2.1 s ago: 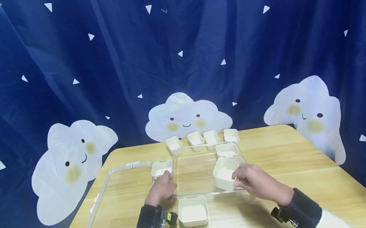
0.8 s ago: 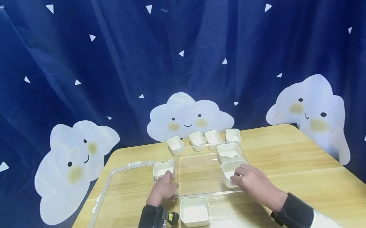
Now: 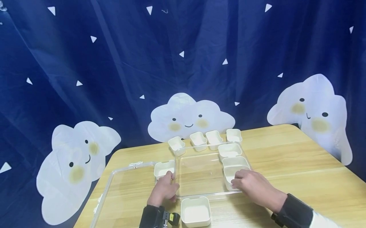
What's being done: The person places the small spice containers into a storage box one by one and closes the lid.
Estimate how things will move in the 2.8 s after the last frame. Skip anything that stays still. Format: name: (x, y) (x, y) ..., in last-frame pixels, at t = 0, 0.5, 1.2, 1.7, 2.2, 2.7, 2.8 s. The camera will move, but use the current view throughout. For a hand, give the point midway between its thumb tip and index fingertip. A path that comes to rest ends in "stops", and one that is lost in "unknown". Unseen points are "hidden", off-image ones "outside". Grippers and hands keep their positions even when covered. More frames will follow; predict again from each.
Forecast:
right hand: (233, 189) (236, 192) (238, 193) (240, 191) (237, 191) (242, 150) unknown

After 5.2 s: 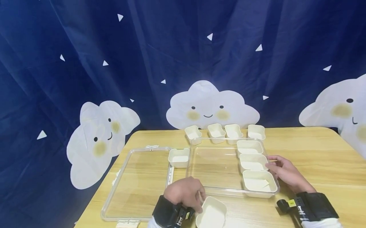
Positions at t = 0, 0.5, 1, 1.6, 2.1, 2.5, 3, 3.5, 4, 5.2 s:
small cream spice container: (212, 214) (218, 210) (217, 208) (219, 202) (217, 197) (219, 189) (221, 183) (223, 179) (226, 175) (229, 179)
left hand: (201, 210) (205, 207) (202, 197) (206, 190) (204, 184) (204, 179) (207, 174) (209, 170) (213, 166) (218, 170)

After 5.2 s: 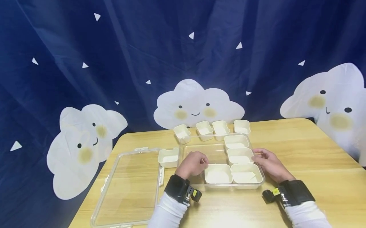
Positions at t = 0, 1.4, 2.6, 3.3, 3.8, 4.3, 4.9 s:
small cream spice container: (169, 158) (169, 158) (167, 155) (167, 155) (167, 154) (166, 153) (166, 151)
left hand: (207, 167) (188, 152) (176, 162) (174, 161) (170, 160) (169, 159) (169, 157)

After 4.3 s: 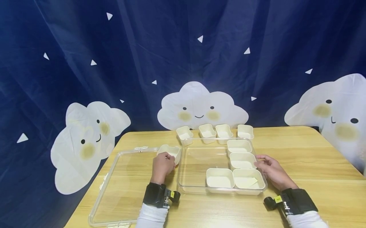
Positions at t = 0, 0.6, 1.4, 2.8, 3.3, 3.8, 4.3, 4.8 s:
small cream spice container: (169, 154) (169, 151) (169, 146) (184, 144) (189, 144) (195, 150) (199, 152) (202, 153)
left hand: (171, 160) (171, 158) (170, 154) (181, 150) (183, 153) (185, 153) (186, 151) (190, 151)

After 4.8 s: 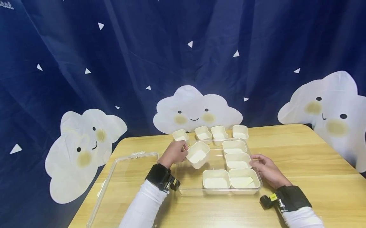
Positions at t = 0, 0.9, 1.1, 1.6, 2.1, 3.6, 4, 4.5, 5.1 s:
small cream spice container: (198, 155) (206, 158) (208, 158) (211, 159) (213, 160) (214, 162) stops
left hand: (186, 153) (196, 152) (196, 152) (200, 151) (202, 152) (204, 155) (206, 156) (204, 153) (199, 150)

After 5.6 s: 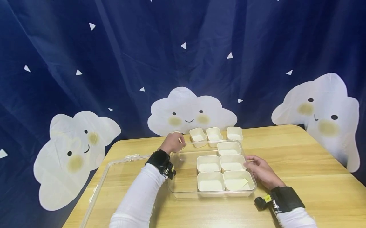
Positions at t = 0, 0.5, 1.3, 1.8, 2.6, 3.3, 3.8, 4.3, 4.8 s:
small cream spice container: (176, 139) (176, 139) (175, 141) (171, 143) (169, 146) (167, 147) (166, 145) (165, 141) (169, 138)
left hand: (183, 145) (173, 140) (171, 149) (166, 149) (160, 152) (157, 150) (155, 149) (154, 144) (158, 139)

